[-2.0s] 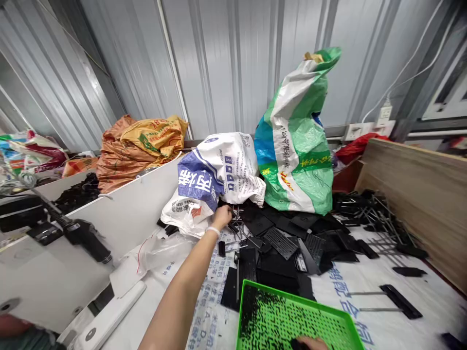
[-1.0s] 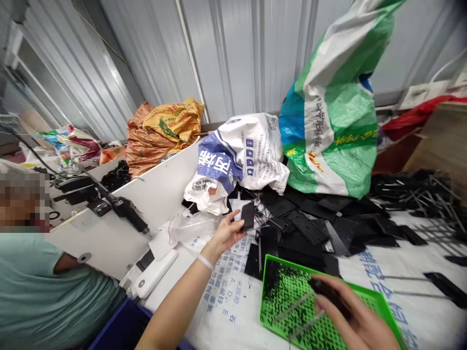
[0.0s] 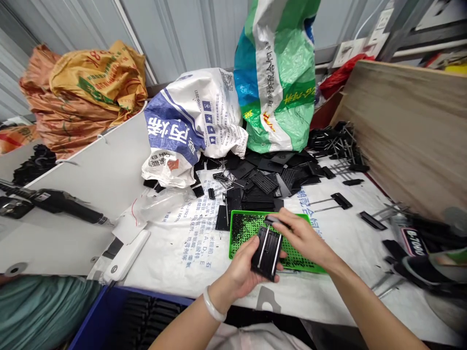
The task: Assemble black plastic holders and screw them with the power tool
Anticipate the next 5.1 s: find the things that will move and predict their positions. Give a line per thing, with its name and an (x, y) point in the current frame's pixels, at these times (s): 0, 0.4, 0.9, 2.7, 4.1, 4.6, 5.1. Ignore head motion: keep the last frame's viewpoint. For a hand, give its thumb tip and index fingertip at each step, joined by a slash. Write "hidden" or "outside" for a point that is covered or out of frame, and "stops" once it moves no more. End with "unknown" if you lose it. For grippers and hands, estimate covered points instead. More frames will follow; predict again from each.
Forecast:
black grooved holder base plate: (267, 254) (253, 235) (269, 269) (270, 257) (245, 228) (239, 217) (271, 252)
black clamp jaw with two metal rods: (272, 236) (275, 248) (269, 252) (269, 242) hidden (247, 186) (247, 186)
black clamp jaw with two metal rods: (333, 202) (333, 202) (333, 202) (333, 202) (322, 185) (255, 218) (268, 272)
black clamp jaw with two metal rods: (375, 220) (375, 220) (375, 220) (375, 220) (375, 220) (375, 220) (350, 216)
left hand: (258, 236)/(270, 240) (255, 233)/(253, 231) (262, 244)/(272, 248) (268, 237)/(273, 237) (238, 221)/(240, 215) (243, 217)/(235, 209) (268, 244)/(279, 244)
right hand: (275, 220)/(266, 217) (275, 233)/(264, 226) (266, 234)/(256, 230) (278, 238)/(268, 234) (325, 186)/(329, 187) (259, 221)/(257, 211) (327, 199)/(333, 198)

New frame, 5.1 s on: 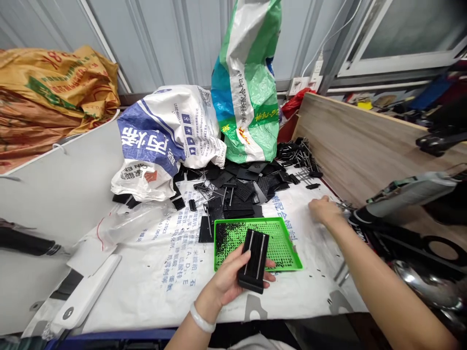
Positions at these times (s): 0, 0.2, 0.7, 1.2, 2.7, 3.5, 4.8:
black grooved holder base plate: (254, 257) (252, 257) (246, 257) (267, 263) (266, 280) (262, 276) (258, 265)
black clamp jaw with two metal rods: (252, 277) (249, 279) (251, 283) (273, 292) (268, 311) (266, 304) (264, 292)
black clamp jaw with two metal rods: (313, 216) (307, 215) (295, 214) (267, 241) (265, 254) (260, 249) (253, 243)
left hand: (250, 250)/(260, 248) (243, 243)/(256, 247) (245, 249)/(248, 238) (259, 245)/(266, 247) (272, 260)/(266, 251) (264, 252)/(262, 246) (252, 250)/(271, 252)
right hand: (295, 201)/(299, 200) (308, 206)/(306, 206) (297, 213)/(303, 214) (267, 226)/(263, 227) (269, 244)/(259, 241) (258, 250)/(259, 238) (259, 207)/(264, 210)

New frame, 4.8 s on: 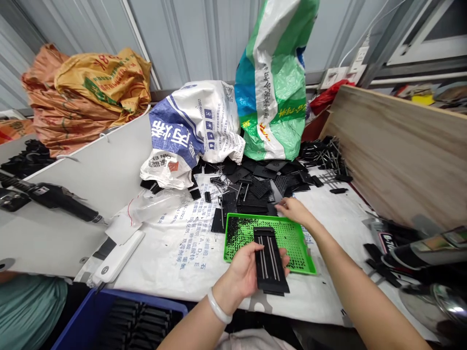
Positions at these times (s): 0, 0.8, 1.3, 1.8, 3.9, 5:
black grooved holder base plate: (269, 261) (253, 251) (253, 246) (250, 247) (247, 234) (261, 256)
black clamp jaw with two metal rods: (272, 282) (257, 271) (258, 265) (254, 269) hidden (264, 280)
black clamp jaw with two metal rods: (265, 236) (248, 229) (247, 225) (245, 225) (242, 220) (257, 231)
smooth black plastic plate: (277, 192) (282, 203) (275, 204) stops
black holder cover plate: hidden (299, 183) (295, 192) (315, 217) (256, 244) (261, 256)
left hand: (264, 246)/(284, 251) (250, 238)/(254, 235) (245, 227)/(258, 231) (242, 226)/(250, 227) (242, 229)/(245, 222) (253, 241)/(258, 233)
right hand: (275, 206)/(281, 209) (286, 203)/(292, 198) (302, 191)/(304, 189) (313, 223)/(323, 221) (248, 250)/(257, 236) (263, 241)/(263, 247)

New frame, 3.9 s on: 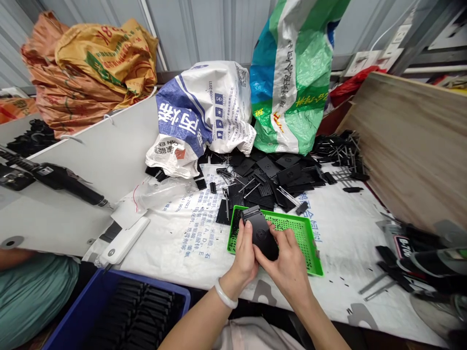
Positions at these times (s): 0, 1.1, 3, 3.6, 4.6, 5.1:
black grooved holder base plate: (255, 227) (270, 251) (294, 263) (277, 277) (277, 278) (270, 267)
black clamp jaw with two metal rods: hidden (272, 274) (285, 292) (280, 310) (279, 311) (277, 300)
black clamp jaw with two metal rods: (251, 213) (267, 225) (306, 239) (275, 244) (274, 245) (263, 233)
black holder cover plate: (263, 238) (269, 250) (292, 261) (276, 277) (277, 278) (271, 268)
grey electric screwdriver: (438, 262) (438, 262) outside (328, 209) (348, 216) (361, 221)
left hand: (250, 222)/(253, 215) (262, 235)/(267, 227) (307, 252)/(308, 262) (281, 256)/(280, 259) (282, 255)/(279, 260) (273, 247)/(274, 245)
right hand: (256, 243)/(266, 231) (273, 236)/(272, 242) (392, 221)/(409, 217) (290, 211)/(300, 213) unknown

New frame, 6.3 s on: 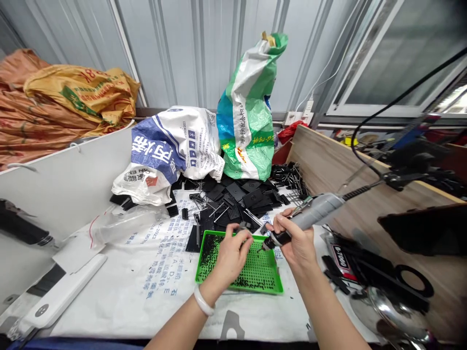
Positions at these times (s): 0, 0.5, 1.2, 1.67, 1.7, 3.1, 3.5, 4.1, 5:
black grooved holder base plate: (240, 236) (245, 231) (243, 233) (246, 237) (246, 236) (231, 291) stops
black holder cover plate: (240, 234) (245, 229) (243, 231) (246, 235) (246, 234) (231, 290) stops
grey electric screwdriver: (310, 215) (286, 207) (292, 207) (287, 209) (285, 209) (279, 219) (272, 232) (268, 229) (260, 225)
left hand: (253, 239)/(255, 243) (253, 244)/(253, 237) (249, 243)/(250, 239) (252, 249)/(257, 250) (251, 248)/(256, 251) (240, 272)/(231, 269) (240, 271)/(231, 267) (239, 272)/(228, 262) (239, 272)/(225, 255)
right hand: (278, 216)/(288, 214) (262, 206)/(268, 207) (267, 206)/(273, 208) (261, 212)/(266, 213) (261, 213)/(265, 214) (251, 220)/(259, 220) (239, 238)/(248, 238) unknown

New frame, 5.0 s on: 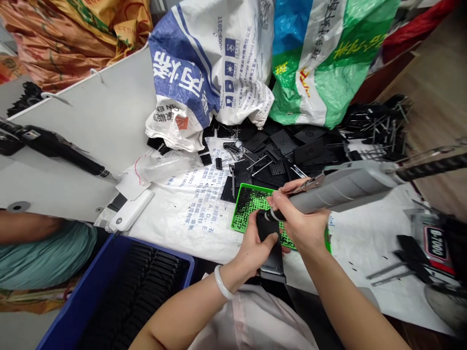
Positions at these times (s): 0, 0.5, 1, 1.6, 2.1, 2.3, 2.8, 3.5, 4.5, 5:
black grooved holder base plate: (271, 244) (271, 248) (260, 244) (261, 244) (260, 244) (260, 245) (264, 248) (247, 215) (260, 211) (263, 214)
black clamp jaw with two metal rods: (272, 276) (274, 277) (262, 274) (262, 274) (262, 274) (263, 274) (262, 277) hidden (267, 234) (269, 236)
black clamp jaw with two metal rods: (266, 215) (266, 217) (258, 215) (258, 215) (255, 215) (256, 216) hidden hidden (254, 186) (256, 188)
black holder cover plate: (271, 243) (271, 247) (260, 243) (261, 243) (260, 243) (260, 244) (264, 247) (247, 215) (260, 210) (263, 213)
grey electric screwdriver: (343, 189) (318, 190) (344, 199) (354, 196) (313, 185) (311, 185) (309, 191) (349, 195) (358, 206) (365, 215)
left hand: (283, 232)/(265, 211) (280, 235)/(266, 211) (272, 229)/(254, 212) (272, 230)/(255, 212) (270, 231)/(256, 210) (271, 232)/(257, 211) (275, 237)/(262, 212) (266, 203)/(257, 178) (269, 200)/(268, 195) (270, 199)/(271, 199)
right hand: (275, 192)/(286, 191) (266, 194)/(278, 195) (294, 196)/(306, 196) (292, 194)/(306, 196) (258, 190)/(270, 190) (256, 192)/(268, 193) (257, 203)/(270, 198) (293, 193)/(306, 193) unknown

